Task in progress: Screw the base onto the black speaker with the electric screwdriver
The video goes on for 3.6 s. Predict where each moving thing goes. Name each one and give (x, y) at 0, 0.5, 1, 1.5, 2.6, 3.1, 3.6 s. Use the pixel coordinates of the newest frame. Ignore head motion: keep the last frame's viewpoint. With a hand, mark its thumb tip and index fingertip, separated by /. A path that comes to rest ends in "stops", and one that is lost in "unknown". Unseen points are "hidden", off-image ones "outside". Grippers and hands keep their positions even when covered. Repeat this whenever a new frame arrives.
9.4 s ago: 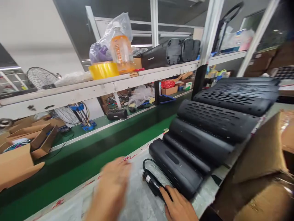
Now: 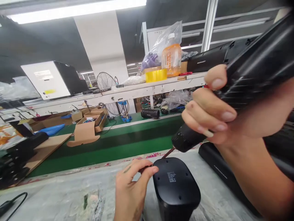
black speaker: (176, 192) (179, 188) (175, 181) (179, 180) (174, 187) stops
black electric screwdriver: hidden (219, 73) (179, 99) (166, 104) (239, 80) (219, 91) (225, 76)
left hand: (152, 166)/(153, 169) (167, 162)/(167, 166) (144, 155)/(146, 152) (163, 163)/(163, 165) unknown

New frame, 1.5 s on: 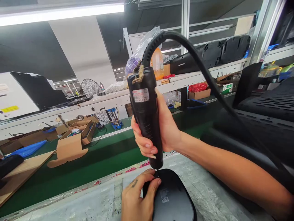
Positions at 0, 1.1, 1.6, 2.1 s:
black speaker: (173, 200) (169, 207) stops
black electric screwdriver: (147, 117) (217, 90) (198, 102) (199, 89)
right hand: (151, 83)/(137, 131) (220, 56)/(183, 133) (194, 76)/(181, 147) (208, 42)/(155, 145)

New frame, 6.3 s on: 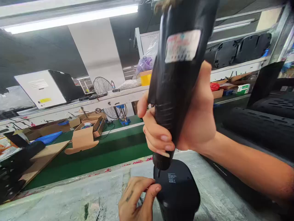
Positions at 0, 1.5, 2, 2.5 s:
black speaker: (178, 192) (178, 199) (177, 194) (177, 194)
black electric screwdriver: (177, 83) (203, 100) (194, 94) (187, 90)
right hand: (184, 51)/(144, 118) (205, 63)/(171, 129) unknown

